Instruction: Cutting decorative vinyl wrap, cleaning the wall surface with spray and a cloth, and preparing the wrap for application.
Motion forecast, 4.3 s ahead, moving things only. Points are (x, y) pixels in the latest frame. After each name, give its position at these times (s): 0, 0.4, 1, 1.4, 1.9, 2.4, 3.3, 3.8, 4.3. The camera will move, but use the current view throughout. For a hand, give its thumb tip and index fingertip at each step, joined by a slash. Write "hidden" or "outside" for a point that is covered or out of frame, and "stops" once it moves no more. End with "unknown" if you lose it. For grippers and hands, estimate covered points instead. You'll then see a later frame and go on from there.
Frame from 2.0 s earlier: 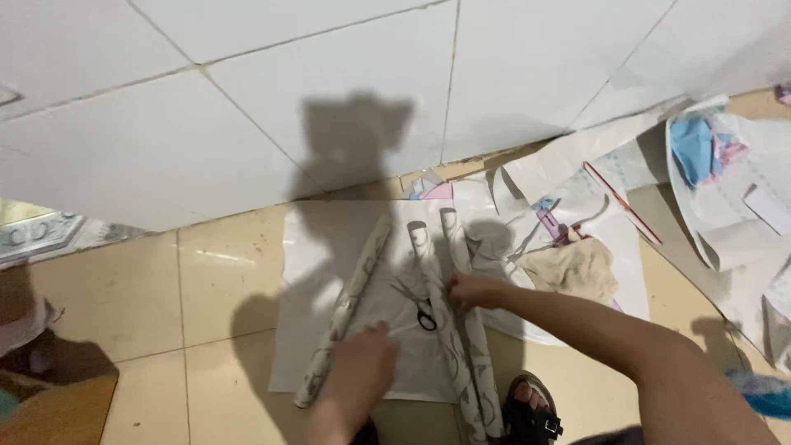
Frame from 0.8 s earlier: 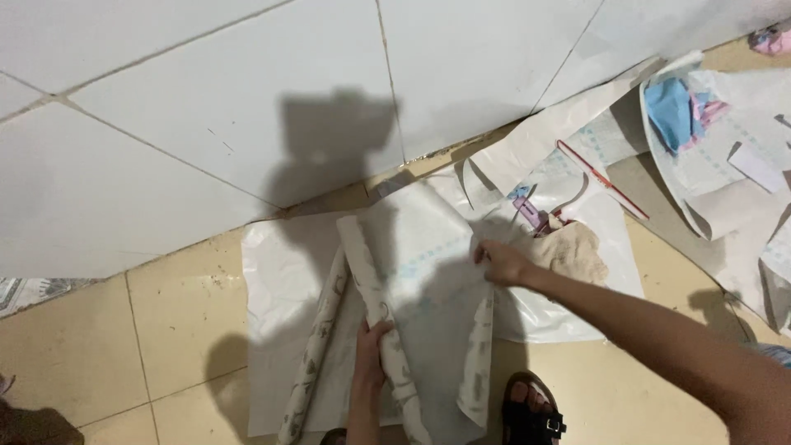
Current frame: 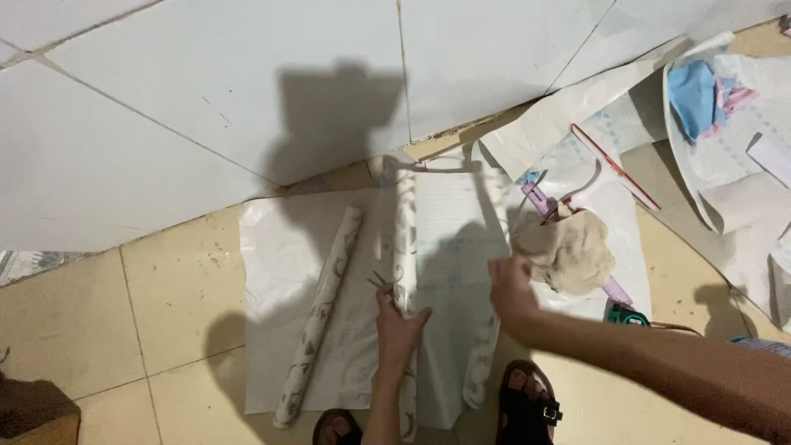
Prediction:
curled sheet of floral vinyl wrap: (445, 290) (435, 292) (415, 296) (407, 307) (381, 278) (390, 281) (389, 290) (392, 293) (396, 291)
left hand: (429, 308)/(398, 288) (405, 301)/(378, 287) (399, 312)/(395, 294) (393, 327)/(363, 293) (385, 332)/(404, 320) (405, 349)/(410, 331) (407, 376)/(413, 316) (396, 383)/(410, 336) (404, 388)/(410, 356)
right hand: (524, 293)/(524, 288) (504, 371)/(498, 359) (464, 392)/(466, 388) outside/(474, 439) (423, 361)/(427, 364) (415, 344)/(414, 346) (410, 369)/(412, 379) (412, 371)/(416, 374) (424, 381)/(437, 395)

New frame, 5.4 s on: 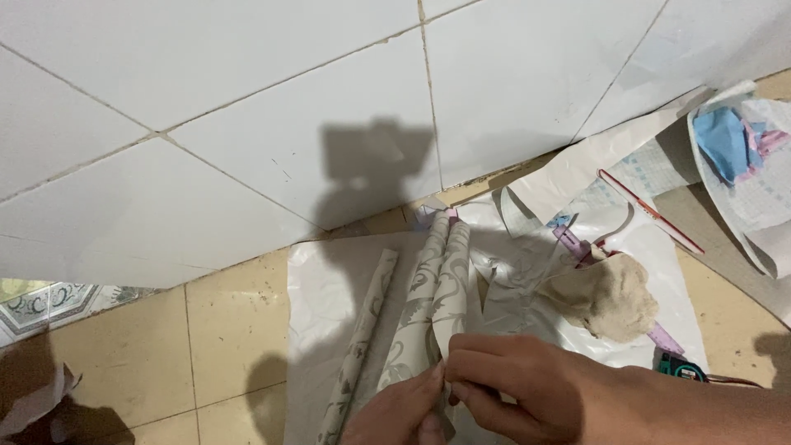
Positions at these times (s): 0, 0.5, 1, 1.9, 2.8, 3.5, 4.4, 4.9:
left hand: (425, 417)/(454, 364) (424, 408)/(444, 364) (434, 415)/(447, 364) (438, 372)/(444, 356) (452, 401)/(455, 373) (448, 364)/(445, 409) (449, 405)/(455, 390) (429, 389)/(449, 368)

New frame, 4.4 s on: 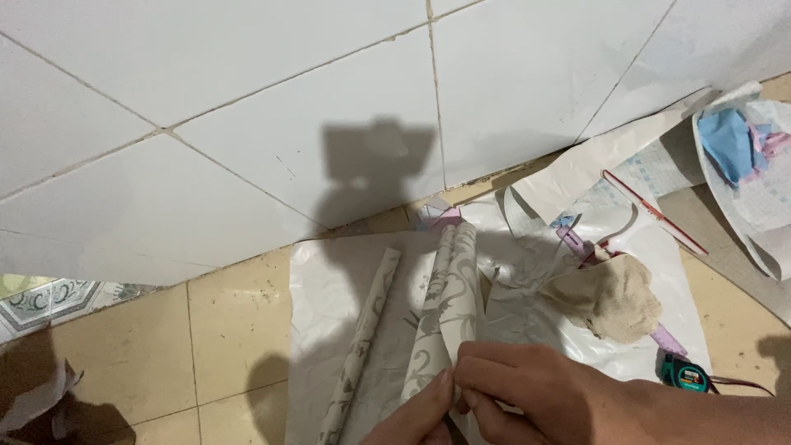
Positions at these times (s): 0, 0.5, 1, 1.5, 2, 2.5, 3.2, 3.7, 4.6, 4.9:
left hand: (454, 405)/(460, 390) (433, 389)/(452, 367) (446, 401)/(450, 379) (444, 400)/(450, 377) (452, 408)/(454, 370) (445, 395)/(456, 376) (446, 392)/(455, 379) (436, 399)/(450, 372) (441, 400)/(447, 386) (433, 402)/(438, 385)
right hand: (469, 387)/(472, 407) (463, 397)/(467, 408) (464, 405)/(467, 418) (461, 402)/(461, 415) (459, 403)/(463, 416) (457, 405)/(476, 416) (458, 407)/(475, 419) (458, 398)/(473, 413) (454, 408)/(454, 418) (457, 397)/(473, 417)

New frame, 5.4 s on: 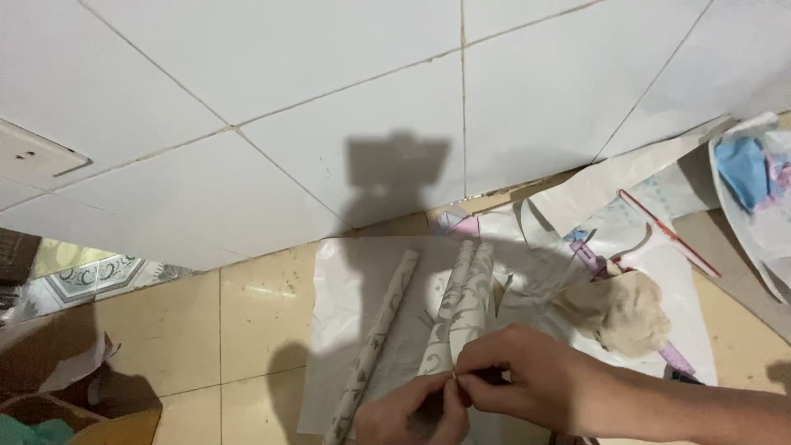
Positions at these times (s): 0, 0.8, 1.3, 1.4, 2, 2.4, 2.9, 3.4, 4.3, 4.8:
curled sheet of floral vinyl wrap: (459, 321) (461, 317) (448, 322) (447, 321) (435, 305) (413, 395) outside outside outside outside
left hand: (450, 385)/(460, 377) (457, 374)/(457, 372) (432, 352)/(435, 355) (420, 341)/(425, 344) (428, 349)/(432, 356) (414, 364)/(414, 377) unknown
right hand: (466, 382)/(479, 402) (475, 378)/(488, 394) (475, 366)/(497, 373) (495, 364)/(507, 379) (427, 360)/(417, 353) (404, 427)/(405, 425) outside outside outside outside

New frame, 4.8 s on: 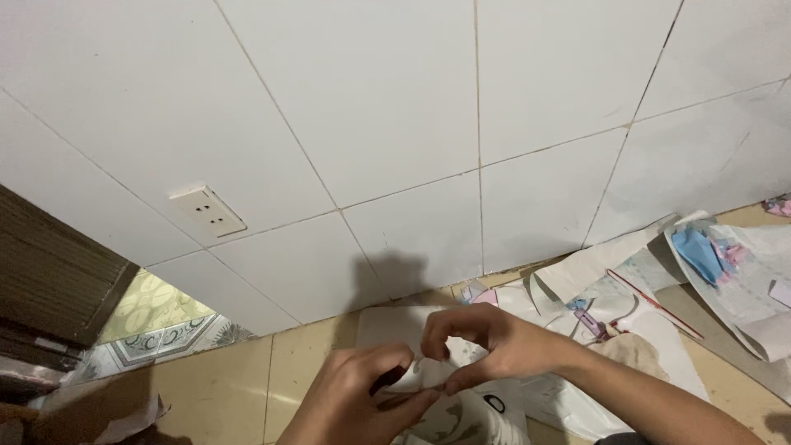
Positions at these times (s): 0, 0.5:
curled sheet of floral vinyl wrap: (447, 414) (441, 388)
left hand: (435, 393)/(387, 389) (427, 369)/(398, 368)
right hand: (442, 394)/(441, 366) (436, 365)/(442, 346)

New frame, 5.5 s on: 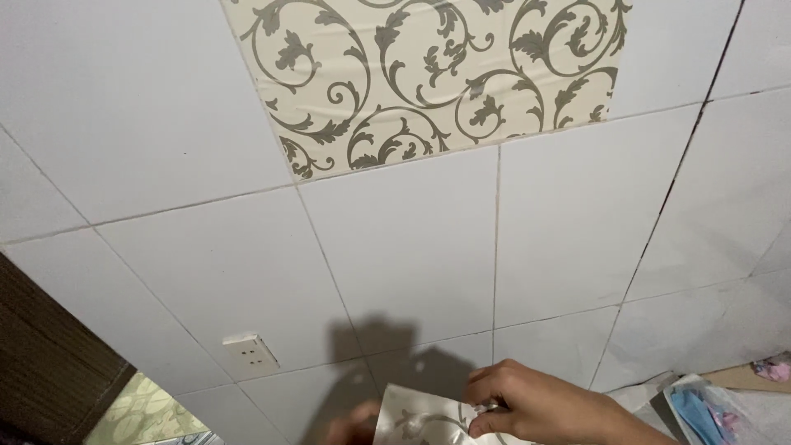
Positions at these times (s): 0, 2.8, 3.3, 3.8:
curled sheet of floral vinyl wrap: (426, 420) hidden (458, 432) (446, 421)

